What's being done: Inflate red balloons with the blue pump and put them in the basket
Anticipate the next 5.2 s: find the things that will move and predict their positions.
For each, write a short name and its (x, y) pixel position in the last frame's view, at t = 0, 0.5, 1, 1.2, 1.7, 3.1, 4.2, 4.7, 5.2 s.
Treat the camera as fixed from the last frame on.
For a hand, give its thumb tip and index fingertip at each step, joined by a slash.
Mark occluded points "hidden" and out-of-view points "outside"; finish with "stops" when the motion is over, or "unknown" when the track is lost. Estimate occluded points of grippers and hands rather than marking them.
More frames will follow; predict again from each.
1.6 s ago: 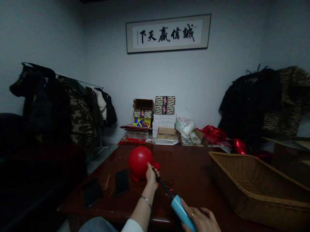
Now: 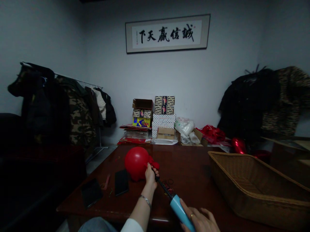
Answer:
red balloon: (137, 162) (137, 164) (143, 163) (143, 163) (141, 162) (146, 159) (148, 162) (144, 159) (143, 160)
blue hand pump: (171, 198) (171, 198) (169, 194) (171, 196) (180, 208) (175, 201) (171, 194) (175, 200) (182, 208)
left hand: (149, 161)/(152, 167) (150, 164)/(155, 170) (154, 164)/(158, 172) (154, 163)/(158, 170) (153, 161)/(156, 167) (156, 162)/(159, 169) (157, 165)/(160, 172) (154, 162)/(157, 168) (152, 161)/(155, 167)

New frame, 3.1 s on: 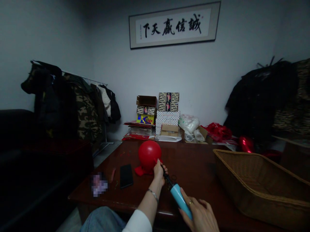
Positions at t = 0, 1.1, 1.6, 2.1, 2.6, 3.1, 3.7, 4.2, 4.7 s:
blue hand pump: (178, 196) (175, 189) (178, 195) (185, 203) (174, 187) (174, 192) (175, 197) (169, 184) (177, 196)
left hand: (159, 158)/(162, 164) (160, 161)/(164, 167) (158, 158)/(160, 164) (156, 156)/(159, 163) (158, 159)/(161, 166) (156, 159)/(159, 165) (153, 158)/(155, 165) (156, 157)/(159, 163) (156, 157)/(159, 163)
right hand: (184, 208)/(181, 190) (181, 198)/(177, 183) (185, 208)/(181, 189) (192, 217)/(187, 197) (180, 196)/(176, 181) (180, 205)/(176, 187) (183, 210)/(177, 192) (175, 192)/(171, 177) (184, 210)/(180, 191)

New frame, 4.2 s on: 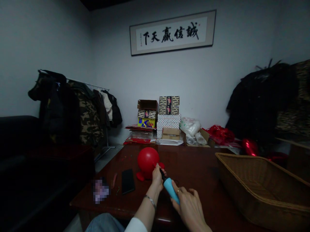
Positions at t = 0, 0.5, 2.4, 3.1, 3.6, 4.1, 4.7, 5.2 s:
blue hand pump: (170, 189) (180, 202) (183, 209) (171, 190) (176, 200) (183, 208) (170, 191) (178, 203)
left hand: (158, 162)/(161, 168) (158, 162)/(160, 167) (153, 162)/(158, 169) (157, 164)/(161, 170) (155, 163)/(158, 169) (153, 163)/(156, 167) (157, 165)/(160, 170) (152, 162)/(155, 167)
right hand: (177, 198)/(172, 183) (187, 217)/(182, 197) (192, 223)/(184, 201) (177, 199)/(172, 183) (184, 215)/(178, 196) (192, 224)/(184, 204) (176, 199)/(171, 184) (186, 220)/(179, 199)

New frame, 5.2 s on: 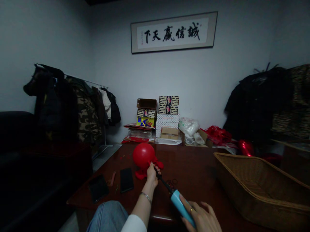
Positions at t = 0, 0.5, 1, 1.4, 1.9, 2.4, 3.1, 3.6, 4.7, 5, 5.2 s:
blue hand pump: (178, 202) (178, 200) (169, 191) (174, 197) (179, 203) (171, 193) (172, 195) (179, 202) (172, 195) (179, 204) (181, 204)
left hand: (152, 161)/(154, 165) (153, 162)/(155, 167) (155, 165)/(158, 170) (153, 162)/(156, 167) (151, 160)/(153, 165) (154, 163)/(156, 168) (153, 162)/(155, 168) (149, 160)/(152, 165) (153, 162)/(155, 167) (151, 160)/(152, 164) (151, 161)/(153, 165)
right hand: (186, 218)/(180, 197) (187, 214)/(179, 195) (176, 200)/(170, 184) (181, 211)/(176, 192) (187, 218)/(180, 198) (178, 202)/(171, 185) (180, 206)/(173, 188) (188, 218)/(180, 198) (180, 208)/(173, 189) (188, 220)/(181, 199) (189, 219)/(182, 198)

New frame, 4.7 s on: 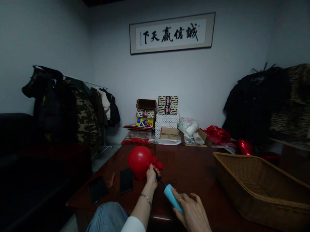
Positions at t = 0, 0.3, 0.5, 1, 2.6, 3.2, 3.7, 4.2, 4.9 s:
blue hand pump: (171, 195) (178, 204) (180, 204) (171, 193) (170, 192) (173, 195) (179, 204) (172, 195) (171, 191)
right hand: (179, 208)/(172, 189) (187, 220)/(180, 199) (188, 219)/(181, 199) (178, 203)/(171, 187) (176, 201)/(170, 185) (180, 208)/(174, 190) (188, 220)/(181, 199) (179, 206)/(172, 188) (176, 201)/(171, 185)

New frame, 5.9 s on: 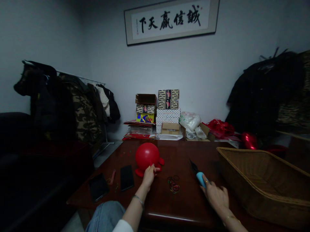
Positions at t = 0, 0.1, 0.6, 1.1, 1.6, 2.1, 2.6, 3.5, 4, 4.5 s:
red balloon: (147, 157) (148, 157) (149, 158) (155, 158) (181, 168) (168, 167) (168, 177) (166, 169) (161, 180) (153, 173)
blue hand pump: (201, 178) (201, 178) (204, 179) (208, 186) stops
left hand: (155, 163)/(155, 170) (155, 164)/(155, 172) (155, 167)/(155, 175) (161, 164)/(161, 172) (164, 169)/(161, 178) (163, 168)/(169, 162) (166, 168)/(170, 162) (165, 162)/(168, 156) (161, 167)/(165, 163) (153, 161)/(155, 157)
right hand: (205, 185)/(203, 176) (205, 184)/(203, 175) (204, 185)/(205, 175) (176, 175)/(176, 159) (169, 176)/(168, 162) (173, 172)/(175, 158) (167, 175)/(169, 159) (166, 168)/(170, 153) (165, 178)/(168, 156) (183, 175)/(182, 168)

